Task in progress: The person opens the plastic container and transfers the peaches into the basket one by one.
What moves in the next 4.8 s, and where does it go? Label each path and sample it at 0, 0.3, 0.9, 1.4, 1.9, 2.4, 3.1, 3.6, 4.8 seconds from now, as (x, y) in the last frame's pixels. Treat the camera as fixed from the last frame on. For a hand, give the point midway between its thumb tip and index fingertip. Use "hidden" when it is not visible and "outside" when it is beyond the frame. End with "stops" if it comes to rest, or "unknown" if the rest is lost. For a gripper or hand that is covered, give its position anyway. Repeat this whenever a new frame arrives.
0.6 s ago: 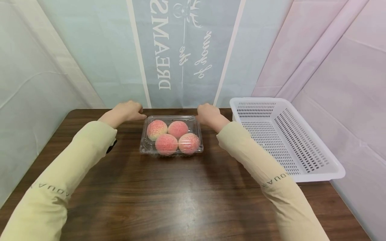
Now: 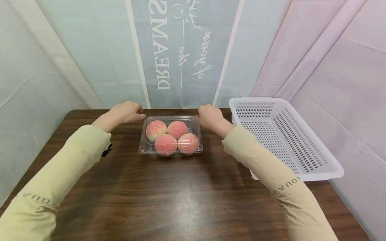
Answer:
left hand: (144, 115) (145, 116) (146, 118) (147, 118) (144, 120) (144, 126) (139, 132) (138, 135) (140, 143)
right hand: (202, 117) (202, 118) (204, 122) (203, 126) (204, 128) (205, 132) (207, 135) (207, 137) (207, 141)

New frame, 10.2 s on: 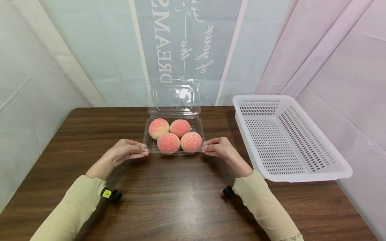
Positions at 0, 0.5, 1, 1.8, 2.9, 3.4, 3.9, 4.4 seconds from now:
left hand: (145, 149) (146, 147) (146, 144) (147, 139) (148, 136) stops
right hand: (207, 147) (207, 147) (207, 146) (207, 142) (202, 135) (197, 137) (192, 139) (190, 140)

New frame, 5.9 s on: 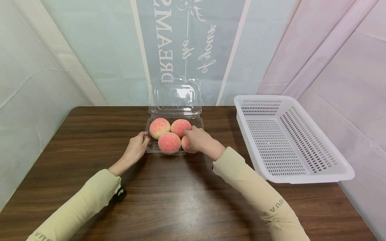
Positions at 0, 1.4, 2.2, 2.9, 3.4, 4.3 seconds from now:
pink and yellow peach: (191, 143) (191, 143) (191, 141) (190, 139) (190, 135) (189, 127)
right hand: (188, 142) (187, 147) (188, 143) (188, 139) (187, 134) (184, 129)

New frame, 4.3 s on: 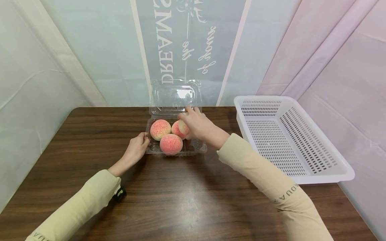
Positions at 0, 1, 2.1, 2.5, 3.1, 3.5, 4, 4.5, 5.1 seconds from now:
pink and yellow peach: (189, 128) (189, 120) (195, 115) (197, 116) (200, 115) (203, 115) (206, 115) (211, 115) (217, 116)
right hand: (184, 130) (184, 125) (192, 121) (194, 120) (198, 121) (200, 121) (203, 121) (209, 121) (215, 122)

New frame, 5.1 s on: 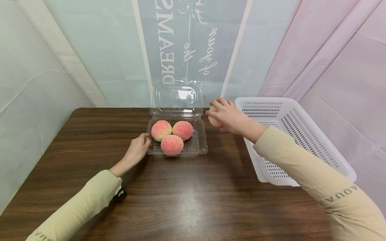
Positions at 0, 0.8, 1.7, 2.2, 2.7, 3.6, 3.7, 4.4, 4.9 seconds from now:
pink and yellow peach: (218, 116) (224, 116) (232, 115) (236, 113) (240, 110) (246, 108) (247, 108) (250, 110) (252, 111)
right hand: (216, 122) (223, 122) (231, 121) (236, 117) (239, 114) (246, 111) (247, 112) (250, 112) (253, 114)

